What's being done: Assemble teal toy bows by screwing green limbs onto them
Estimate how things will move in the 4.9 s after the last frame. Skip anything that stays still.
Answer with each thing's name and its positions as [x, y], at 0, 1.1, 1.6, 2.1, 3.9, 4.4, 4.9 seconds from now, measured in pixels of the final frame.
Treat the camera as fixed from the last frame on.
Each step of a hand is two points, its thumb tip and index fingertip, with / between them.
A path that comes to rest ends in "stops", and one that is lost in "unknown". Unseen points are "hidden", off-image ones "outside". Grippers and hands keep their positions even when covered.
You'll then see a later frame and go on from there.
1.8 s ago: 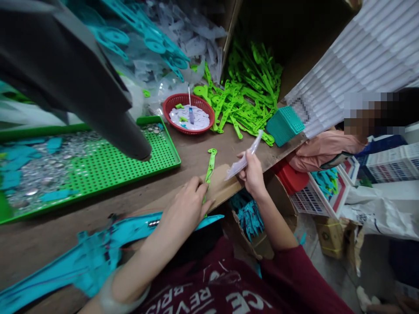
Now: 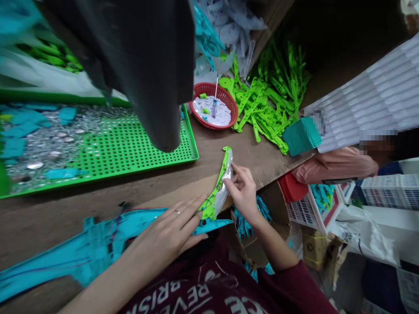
translucent white plastic blade insert: [225, 183] [220, 186] [224, 184] [224, 185] [222, 165] stops
green limb base half: [219, 184] [220, 179] [221, 179] [221, 179] [216, 164] stops
left hand: [206, 233]/[207, 213] [201, 210]/[209, 208] [207, 202]/[209, 207] [204, 201]/[208, 205] unknown
right hand: [225, 179]/[228, 164] [221, 182]/[222, 163] [224, 181]/[224, 162] [225, 181]/[227, 162] [273, 103]/[277, 101] unknown

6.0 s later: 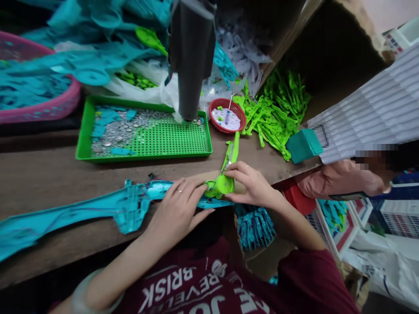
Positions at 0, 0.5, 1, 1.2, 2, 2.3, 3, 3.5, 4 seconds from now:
translucent white plastic blade insert: [230, 157] [230, 157] [230, 157] [230, 157] [230, 157] [227, 173] [233, 169] [232, 171] [218, 185]
green limb base half: [225, 162] [225, 162] [225, 162] [225, 162] [225, 162] [223, 174] [227, 173] [227, 175] hidden
green limb cover with round disc: [228, 174] [221, 175] [221, 175] [221, 177] [221, 179] [223, 179] [226, 176] [225, 179] [212, 187]
grey electric screwdriver: [192, 57] [192, 57] [192, 57] [192, 57] [192, 57] [192, 57] [192, 57] [192, 57] [167, 30]
left hand: [214, 206]/[208, 188] [209, 204]/[205, 192] [207, 204]/[201, 201] [206, 206]/[199, 203] [206, 207]/[209, 196] [202, 207]/[207, 201] [225, 182]/[223, 183] [225, 186]/[223, 185] [196, 138]/[197, 141]
right hand: [227, 194]/[225, 177] [214, 198]/[211, 181] [212, 197]/[210, 179] [210, 199]/[209, 183] [232, 166]/[235, 159] [226, 155]/[226, 160] [234, 139]/[229, 149] [235, 138]/[232, 150] [171, 83]/[171, 81]

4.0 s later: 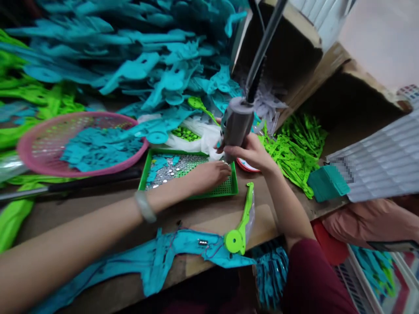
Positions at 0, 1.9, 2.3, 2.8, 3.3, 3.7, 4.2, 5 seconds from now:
grey electric screwdriver: [236, 126] hidden [288, 168] [293, 152] [247, 135] [247, 133] [288, 196] [269, 142]
left hand: [228, 177]/[227, 178] [223, 266]/[236, 247] [217, 270]/[234, 248] [218, 268]/[233, 249] [216, 266]/[233, 246] [221, 259]/[233, 243] [219, 261]/[232, 243] [222, 253]/[235, 239]

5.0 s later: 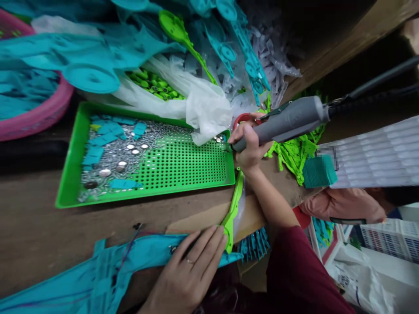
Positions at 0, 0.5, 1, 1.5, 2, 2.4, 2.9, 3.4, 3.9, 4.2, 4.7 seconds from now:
grey electric screwdriver: [282, 123] [296, 162] [338, 279] [318, 306] [323, 302] [272, 69] stops
teal bow half with wiring: [101, 277] [101, 277] [101, 277] [101, 277] [101, 277] [101, 277] [102, 275] [109, 263] [112, 261] [99, 274] [112, 273]
left hand: [212, 259]/[227, 239] [213, 261]/[225, 240] [211, 260]/[223, 241] [214, 260]/[226, 241] [219, 258]/[229, 240] outside/[143, 292] outside/[126, 291] [110, 313]/[131, 286] outside/[130, 298] [106, 311]/[142, 268] [126, 280]/[159, 258]

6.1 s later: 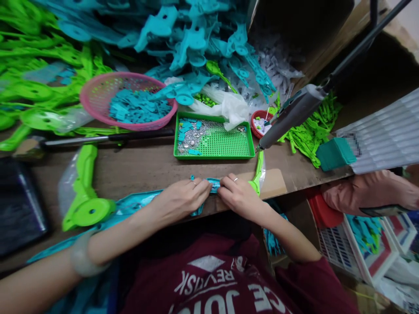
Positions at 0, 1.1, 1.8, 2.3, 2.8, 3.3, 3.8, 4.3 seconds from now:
teal bow half with wiring: [195, 192] [189, 188] [193, 188] [191, 188] [194, 190] [196, 191] [184, 202] [177, 192]
left hand: [197, 189]/[207, 193] [207, 201]/[206, 194] [207, 203]/[210, 194] [213, 201]/[214, 191] [215, 197]/[218, 187] [203, 207]/[209, 195] [200, 207]/[198, 198] [201, 208]/[201, 202]
right hand: [218, 192]/[221, 194] [229, 184]/[226, 186] [233, 185]/[229, 189] [236, 193]/[232, 190] [236, 205]/[230, 199] [235, 213]/[230, 200] [219, 194]/[217, 192] [198, 190]/[206, 189]

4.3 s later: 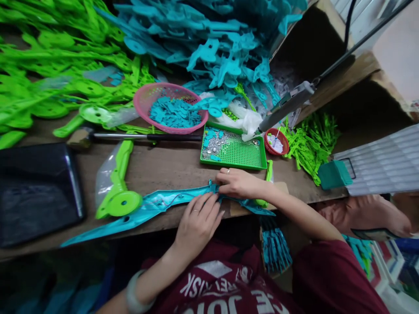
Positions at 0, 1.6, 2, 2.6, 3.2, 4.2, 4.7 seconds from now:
teal bow cover half: hidden hidden outside outside [213, 50] hidden hidden
small green plastic peg: hidden hidden hidden [242, 95] [237, 154] [191, 142] [168, 202]
left hand: [220, 210]/[220, 204] outside outside [214, 54]/[198, 80] [234, 71]/[227, 104] [101, 83]/[100, 59] [92, 187]/[37, 105]
right hand: [218, 193]/[223, 193] [229, 117]/[223, 116] [222, 119]/[216, 121] [242, 100]/[236, 99] [246, 166]/[236, 159] [226, 109]/[226, 110] [224, 109]/[226, 109]

